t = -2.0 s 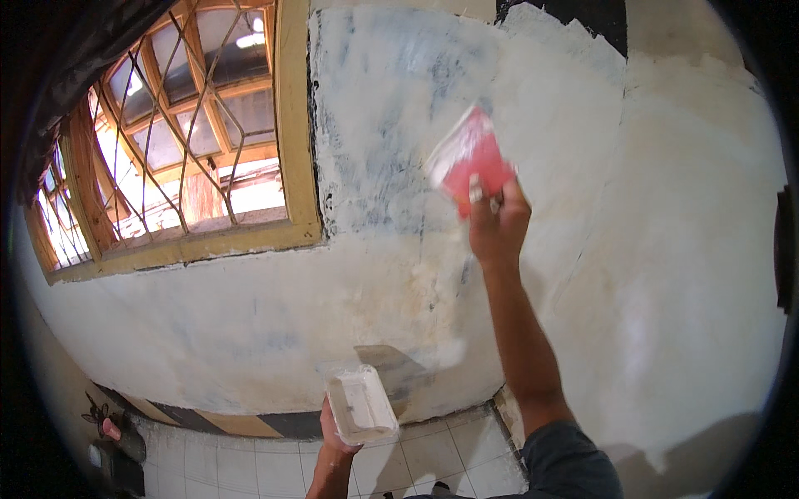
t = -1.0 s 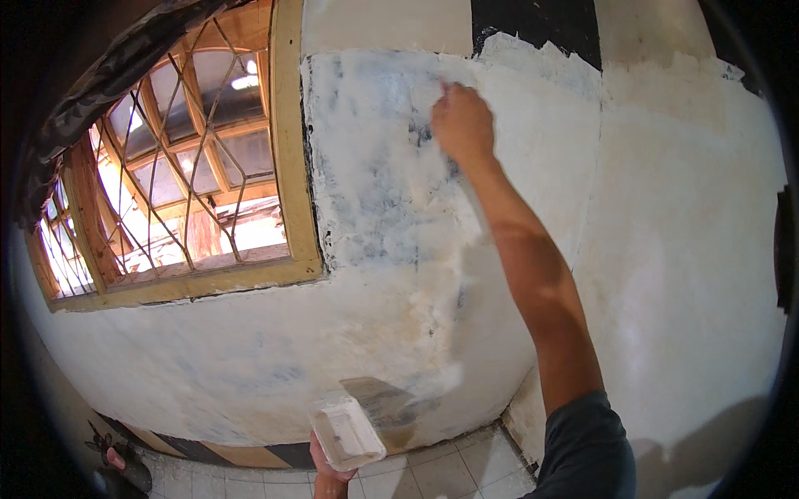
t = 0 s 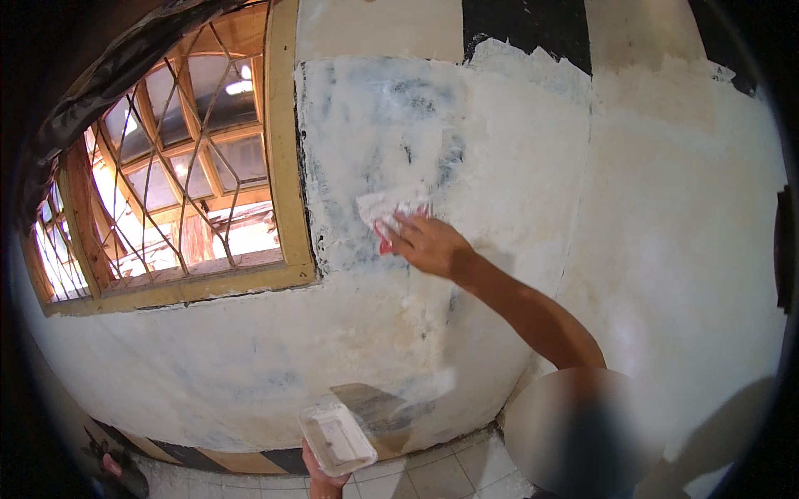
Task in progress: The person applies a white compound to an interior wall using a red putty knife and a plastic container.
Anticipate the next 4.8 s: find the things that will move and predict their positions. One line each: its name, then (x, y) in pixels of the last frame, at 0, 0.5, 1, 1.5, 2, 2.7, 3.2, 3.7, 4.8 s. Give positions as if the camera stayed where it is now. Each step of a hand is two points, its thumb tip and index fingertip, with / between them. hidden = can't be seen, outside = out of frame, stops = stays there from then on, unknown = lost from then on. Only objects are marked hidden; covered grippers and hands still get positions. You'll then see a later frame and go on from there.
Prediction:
red putty knife: (391, 220) (402, 187) (436, 119) (445, 202) (470, 147) (486, 102) (416, 192) (518, 186) (496, 229)
right hand: (408, 227)/(384, 214) (420, 194)/(402, 180) (445, 138)/(443, 122) (448, 219)/(439, 198) (457, 159)/(477, 144) (472, 121)/(476, 101) (421, 211)/(416, 189) (506, 201)/(511, 187) (481, 250)/(482, 238)

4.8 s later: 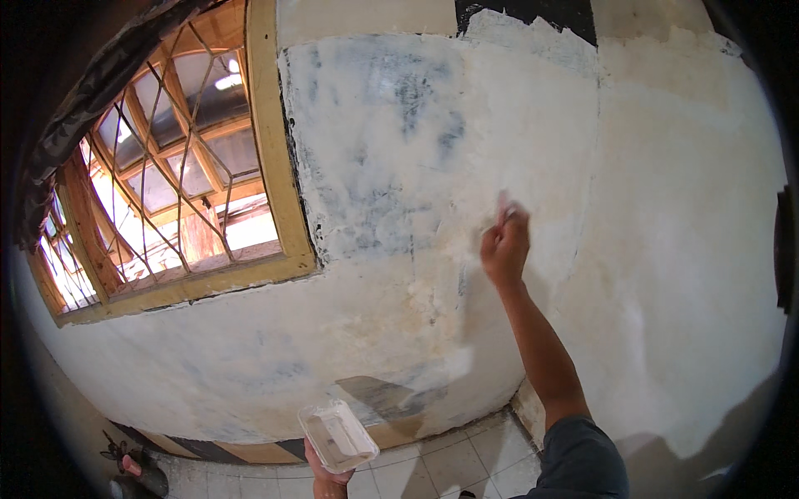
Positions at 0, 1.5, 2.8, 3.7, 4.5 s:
red putty knife: (503, 210) (348, 174) (427, 155) (450, 199) (419, 93)
right hand: (488, 232)/(488, 219) (369, 190)/(357, 157) (445, 160)/(424, 148) (463, 211)/(448, 195) (432, 130)/(406, 103)

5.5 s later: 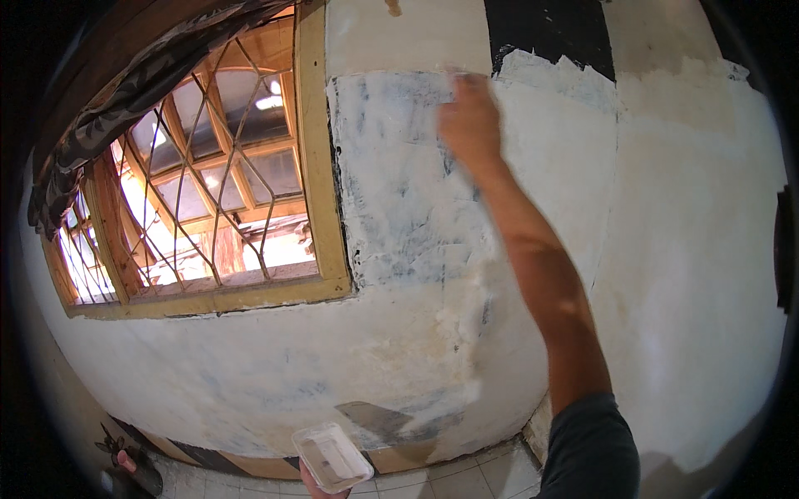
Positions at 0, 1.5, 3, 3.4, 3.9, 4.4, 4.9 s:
red putty knife: (456, 79) (370, 186) (489, 258) (516, 263) (451, 225) (557, 221) (488, 220)
left hand: (305, 462)/(321, 440) (303, 456)/(323, 439) (313, 453)/(335, 438) (312, 452)/(333, 437) (313, 454)/(335, 438) (319, 449)/(340, 434) (310, 452)/(334, 435)
right hand: (447, 107)/(450, 73) (388, 191)/(366, 186) (489, 267)/(483, 249) (517, 277)/(514, 253) (456, 238)/(450, 214) (550, 240)/(553, 215) (490, 230)/(484, 210)

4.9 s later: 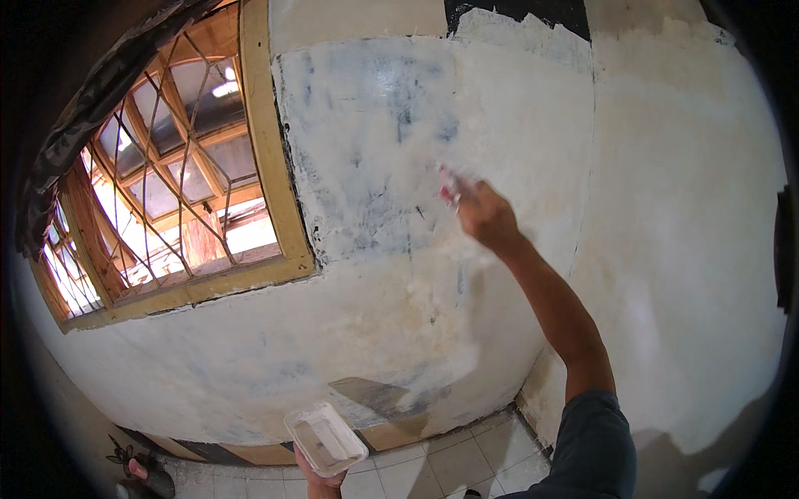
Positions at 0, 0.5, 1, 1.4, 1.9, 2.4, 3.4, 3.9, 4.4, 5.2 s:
red putty knife: (451, 186) (432, 351) (397, 405) (393, 412) (397, 413) (395, 414) (389, 412) (422, 337) (446, 168) (500, 147)
rectangular plastic container: (326, 439) (349, 436) (359, 427) (364, 426) (367, 425) (368, 426) (377, 436) (373, 433) (351, 442) (344, 437)
left hand: (296, 436)/(317, 417) (316, 430)/(336, 412) (328, 420)/(352, 404) (330, 415)/(356, 402) (333, 414)/(361, 401) (336, 412)/(364, 401) (350, 412)/(376, 402) (355, 428)/(362, 412) (317, 434)/(340, 419) (313, 431)/(333, 415)
right hand: (455, 196)/(445, 175) (442, 367)/(436, 353) (402, 397)/(402, 395) (400, 405)/(401, 404) (403, 404)/(401, 403) (403, 407)/(397, 404) (401, 400)/(394, 397) (429, 343)/(429, 333) (465, 180)/(470, 175) (493, 149)/(506, 143)

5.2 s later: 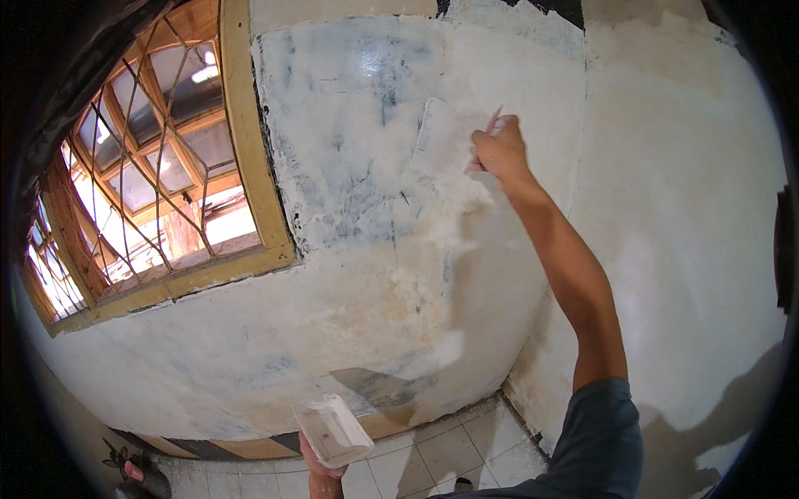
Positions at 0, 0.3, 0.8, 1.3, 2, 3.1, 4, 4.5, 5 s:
red putty knife: (488, 131) (425, 78) (430, 178) (444, 73) (445, 248) (405, 220) (409, 247) (472, 221) (492, 203)
right hand: (482, 134)/(495, 127) (410, 76)/(418, 83) (430, 188)/(423, 187) (464, 87)/(461, 67) (443, 275)/(449, 267) (404, 252)/(403, 240) (406, 275)/(403, 268) (461, 233)/(468, 231) (482, 218)/(486, 217)

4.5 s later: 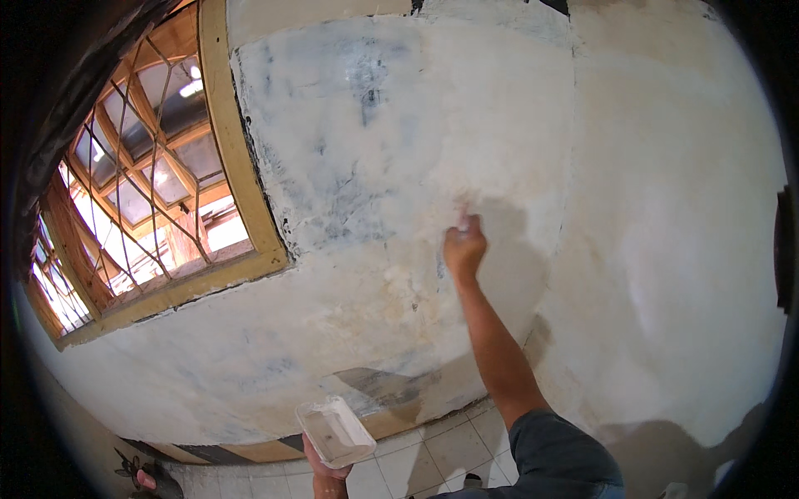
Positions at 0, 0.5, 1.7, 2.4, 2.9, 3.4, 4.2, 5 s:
red putty knife: (464, 216) (483, 196) (497, 147) (490, 43) (457, 100) (455, 140) (465, 54) (386, 25)
rectangular plastic container: (335, 432) (329, 434) (328, 432) (310, 441) (315, 437) (321, 433) (316, 437) (322, 433)
left hand: (304, 428)/(326, 410) (297, 430)/(319, 412) (298, 430)/(318, 413) (281, 443)/(297, 424) (284, 436)/(303, 417) (287, 433)/(307, 414) (284, 438)/(303, 419) (290, 432)/(308, 413)
right hand: (453, 228)/(460, 226) (473, 212)/(477, 211) (484, 159)/(493, 163) (474, 56)/(485, 52) (460, 117)/(461, 99) (453, 150)/(460, 144) (458, 75)/(468, 73) (394, 43)/(394, 27)

